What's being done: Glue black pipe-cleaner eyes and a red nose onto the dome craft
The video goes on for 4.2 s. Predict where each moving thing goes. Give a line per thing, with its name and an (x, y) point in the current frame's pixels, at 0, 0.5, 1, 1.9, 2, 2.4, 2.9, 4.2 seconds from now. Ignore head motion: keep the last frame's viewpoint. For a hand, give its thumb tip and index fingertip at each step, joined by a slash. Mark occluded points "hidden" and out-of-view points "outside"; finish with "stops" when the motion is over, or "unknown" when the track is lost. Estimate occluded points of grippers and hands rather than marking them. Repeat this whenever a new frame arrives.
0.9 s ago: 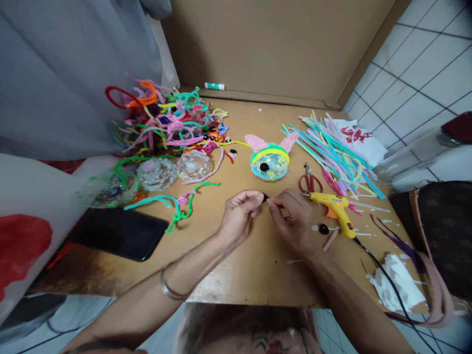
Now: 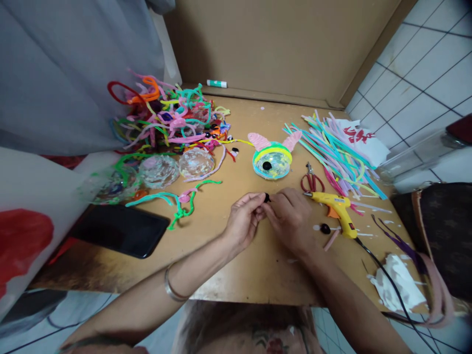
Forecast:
right hand: (266, 203)/(269, 209) (274, 203)/(271, 202) (277, 202)/(271, 205) (269, 203)/(270, 215) (267, 203)/(266, 216) (278, 201)/(276, 190) (268, 202)/(265, 204) (277, 200)/(269, 199)

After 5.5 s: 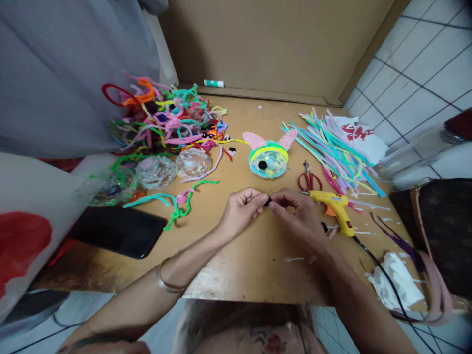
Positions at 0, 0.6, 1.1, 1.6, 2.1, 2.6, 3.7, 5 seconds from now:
left hand: (269, 196)/(263, 207) (273, 201)/(269, 205) (273, 200)/(268, 201) (270, 205)/(268, 200) (269, 201)/(265, 199) (273, 202)/(266, 203) (273, 201)/(267, 206) (274, 205)/(269, 208)
right hand: (272, 204)/(270, 208) (272, 202)/(275, 206) (273, 197)/(274, 202) (270, 199)/(272, 203) (271, 196)/(274, 202) (271, 196)/(271, 204) (271, 199)/(272, 205) (287, 199)/(286, 203)

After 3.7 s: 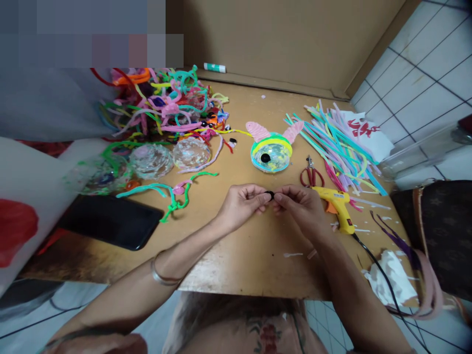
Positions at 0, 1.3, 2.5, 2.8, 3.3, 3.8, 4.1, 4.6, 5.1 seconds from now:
left hand: (274, 196)/(268, 201) (276, 200)/(270, 203) (274, 196)/(269, 204) (269, 190)/(266, 195) (267, 191)/(262, 198) (266, 191)/(262, 196) (267, 192)/(263, 197) (274, 198)/(269, 201) (269, 193)/(264, 193)
right hand: (273, 194)/(273, 201) (289, 195)/(287, 198) (283, 192)/(275, 192) (279, 194)/(269, 193) (270, 196)/(262, 195) (268, 197)/(260, 195) (271, 197)/(264, 196) (274, 200)/(269, 198) (274, 195)/(268, 201)

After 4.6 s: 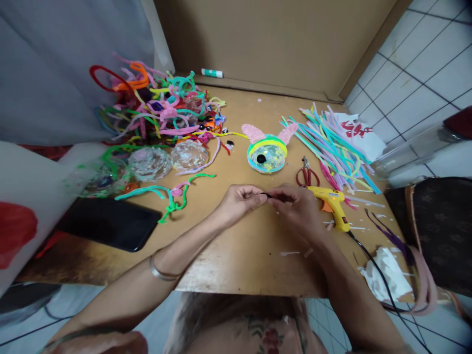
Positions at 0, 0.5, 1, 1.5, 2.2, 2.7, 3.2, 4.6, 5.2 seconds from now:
black pipe-cleaner coil: (267, 195) (261, 190) (257, 191) (262, 192) (265, 192) (265, 192) (262, 192) (265, 194) (265, 195)
left hand: (270, 198)/(265, 201) (265, 192)/(261, 193) (260, 191)/(254, 193) (263, 193)/(258, 196) (267, 192)/(264, 196) (268, 196)/(266, 198) (265, 193)/(262, 194) (265, 194)/(263, 198) (266, 195)/(262, 200)
right hand: (270, 200)/(265, 198) (270, 194)/(264, 201) (263, 197)/(255, 200) (263, 196)/(261, 202) (268, 197)/(263, 199) (274, 194)/(269, 199) (270, 195)/(264, 201) (270, 197)/(264, 196) (272, 196)/(267, 201)

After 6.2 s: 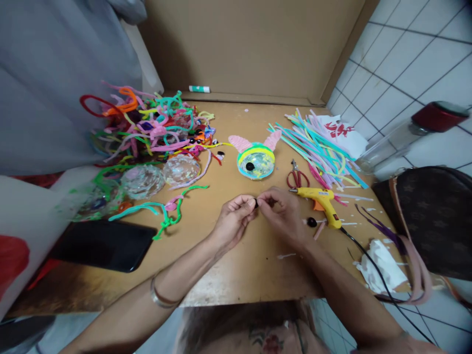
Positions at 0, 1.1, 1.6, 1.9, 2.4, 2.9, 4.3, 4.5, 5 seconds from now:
black pipe-cleaner coil: (256, 202) (249, 191) (244, 188) (245, 189) (247, 191) stops
yellow hot glue gun: (322, 199) (344, 185) (297, 176) (295, 177) (293, 177) (293, 177) (296, 177) (300, 177) (295, 178)
left hand: (260, 202)/(256, 205) (251, 191)/(246, 196) (247, 187)/(242, 193) (248, 189)/(244, 195) (249, 190)/(245, 197) stops
right hand: (262, 201)/(260, 207) (332, 195)/(345, 192) (294, 185)/(310, 193) (290, 188)/(307, 196) (289, 188)/(304, 195) (291, 188)/(307, 197) (294, 188)/(311, 199) (297, 188)/(315, 200) (294, 189)/(309, 198)

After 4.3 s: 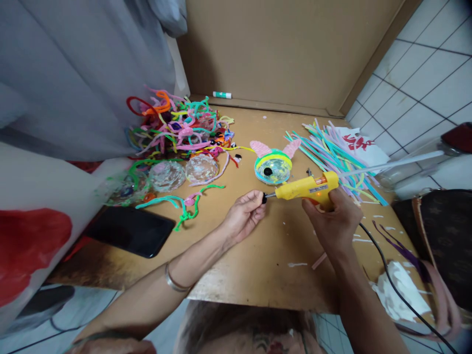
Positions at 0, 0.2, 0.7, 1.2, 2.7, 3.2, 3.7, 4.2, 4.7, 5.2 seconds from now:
yellow hot glue gun: (312, 187) (316, 186) (311, 187) (314, 186) (319, 184) (328, 212) (332, 215) stops
right hand: (308, 197)/(326, 210) (311, 197)/(330, 211) (308, 198)/(324, 209) (310, 197)/(327, 211) (312, 196)/(329, 208) (320, 218)/(334, 221) (274, 199)/(271, 203) (266, 202)/(268, 205) (265, 204)/(269, 203) (264, 204)/(266, 207)

